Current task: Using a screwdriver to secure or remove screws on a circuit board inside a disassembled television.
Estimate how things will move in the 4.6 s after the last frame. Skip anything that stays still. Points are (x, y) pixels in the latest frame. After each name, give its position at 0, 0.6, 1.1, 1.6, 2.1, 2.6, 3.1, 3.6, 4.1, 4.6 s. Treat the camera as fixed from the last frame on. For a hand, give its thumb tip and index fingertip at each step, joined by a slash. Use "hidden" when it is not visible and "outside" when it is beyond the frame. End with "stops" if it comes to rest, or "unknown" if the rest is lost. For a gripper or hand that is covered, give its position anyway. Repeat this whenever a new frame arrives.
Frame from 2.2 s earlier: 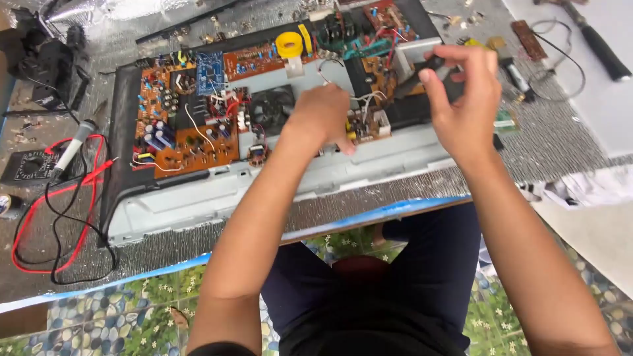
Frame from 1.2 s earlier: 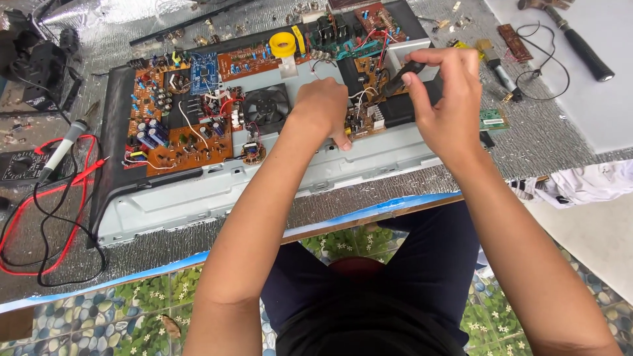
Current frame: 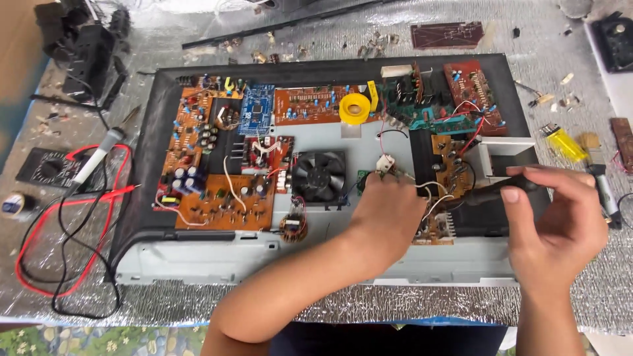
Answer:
black-handled screwdriver: (479, 196) (470, 187) (467, 191) (464, 194) (458, 180) (457, 202) (462, 211) stops
left hand: (395, 219)/(401, 215) (392, 220)/(395, 226) (403, 208)/(410, 217) (396, 214)/(401, 223) (398, 258)/(387, 226) (397, 261)/(384, 229) (402, 263)/(400, 225) (406, 263)/(407, 220) stops
right hand: (511, 185)/(531, 177) (509, 185)/(511, 170) unknown

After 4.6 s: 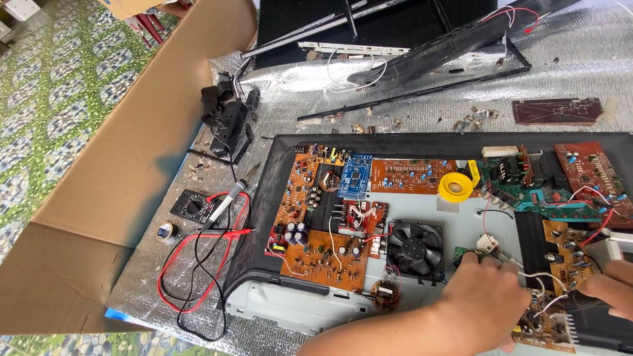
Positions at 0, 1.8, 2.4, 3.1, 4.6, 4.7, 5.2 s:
black-handled screwdriver: (578, 299) hidden (590, 296) (595, 299) (590, 282) (584, 281) (583, 280)
left hand: (509, 349)/(511, 302) (504, 350)/(503, 304) (508, 351)/(488, 297) outside/(488, 296) (507, 316)/(506, 299) stops
right hand: (585, 308)/(582, 290) (615, 307)/(586, 291) outside/(632, 303) (614, 318)/(629, 299) (591, 285)/(590, 274) (592, 289)/(588, 273) (599, 299)/(580, 267)

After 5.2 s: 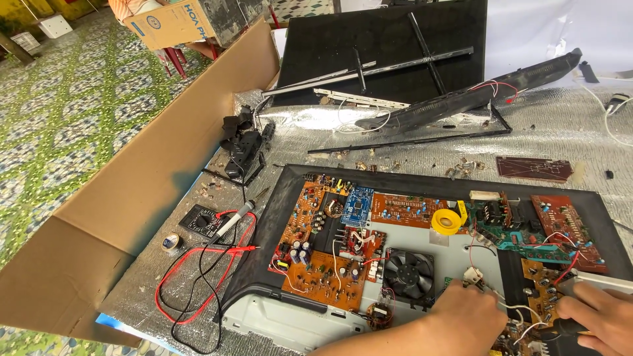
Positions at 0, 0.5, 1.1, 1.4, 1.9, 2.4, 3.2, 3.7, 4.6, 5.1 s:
black-handled screwdriver: (562, 327) (564, 332) (561, 330) (559, 331) (559, 332) (553, 330) (545, 331) (570, 317) (579, 312) (567, 303)
left hand: (488, 347)/(490, 328) (486, 351)/(488, 327) outside/(489, 327) outside/(486, 327) outside/(488, 327) outside/(487, 327) outside/(489, 328) outside/(488, 326) outside/(471, 327) outside/(472, 328)
right hand: (578, 347)/(558, 314) (571, 346)/(559, 310) (572, 347)/(558, 312) (564, 340)/(560, 311) (560, 340)/(552, 309) (552, 338)/(556, 313) (560, 304)/(547, 301) (569, 310)/(581, 292) (591, 321)/(587, 301) (574, 304)/(560, 283)

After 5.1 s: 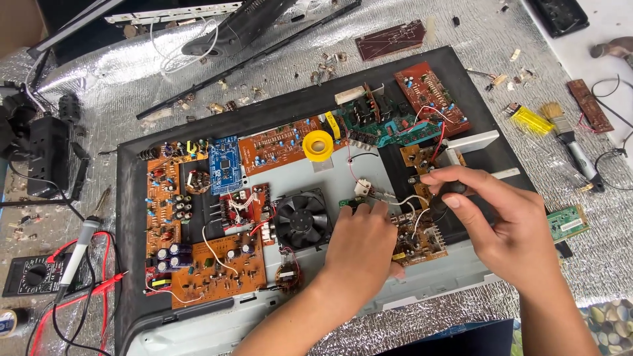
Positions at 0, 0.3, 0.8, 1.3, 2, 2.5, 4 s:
black-handled screwdriver: (441, 201) (431, 208) (442, 201) (451, 203) (449, 204) (447, 208) (455, 291)
right hand: (447, 199)/(431, 180) (437, 213)/(418, 194) (440, 209)/(454, 184) (450, 211)/(473, 188) (444, 207)/(446, 185) (444, 207)/(447, 191) (484, 334)/(495, 275)

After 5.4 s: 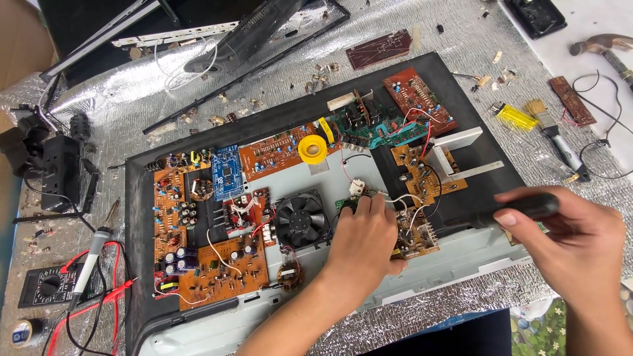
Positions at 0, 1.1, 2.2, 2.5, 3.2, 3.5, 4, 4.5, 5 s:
black-handled screwdriver: (500, 213) (437, 192) (443, 188) (436, 207) (439, 202) (430, 204) (425, 214) (430, 210) (430, 209)
left hand: (405, 270)/(377, 220) (408, 267)/(378, 234) (407, 270)/(377, 240) stops
right hand: (496, 216)/(503, 202) (426, 205)/(429, 178) (452, 189)/(441, 166) (446, 220)/(450, 191) (452, 219)/(445, 203) (457, 215)/(448, 202) (450, 223)/(456, 215) (448, 224)/(459, 210) (473, 206)/(447, 202)

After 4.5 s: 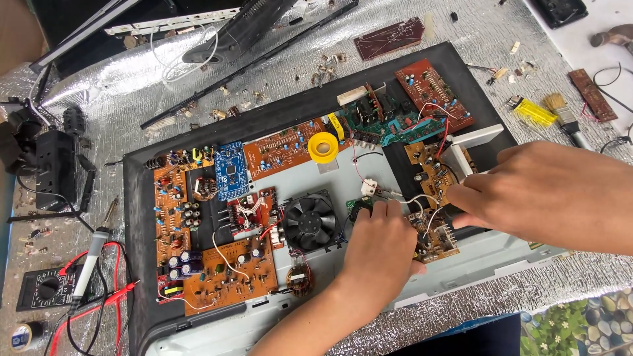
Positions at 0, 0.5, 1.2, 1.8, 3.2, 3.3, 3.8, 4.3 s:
black-handled screwdriver: (451, 211) (450, 209) (448, 214) (451, 210) (458, 196) (456, 197) (455, 199) (461, 198)
left hand: (423, 272)/(391, 240) (424, 272)/(391, 242) (423, 274)/(390, 238) (424, 276)/(392, 238) (426, 275)/(405, 238) stops
right hand: (471, 225)/(484, 211) (497, 206)/(469, 202) (471, 219)/(470, 207) (463, 212)/(470, 202) (458, 195)/(471, 192) (465, 196)/(452, 176) (466, 193)/(454, 180) (472, 202)/(468, 166)

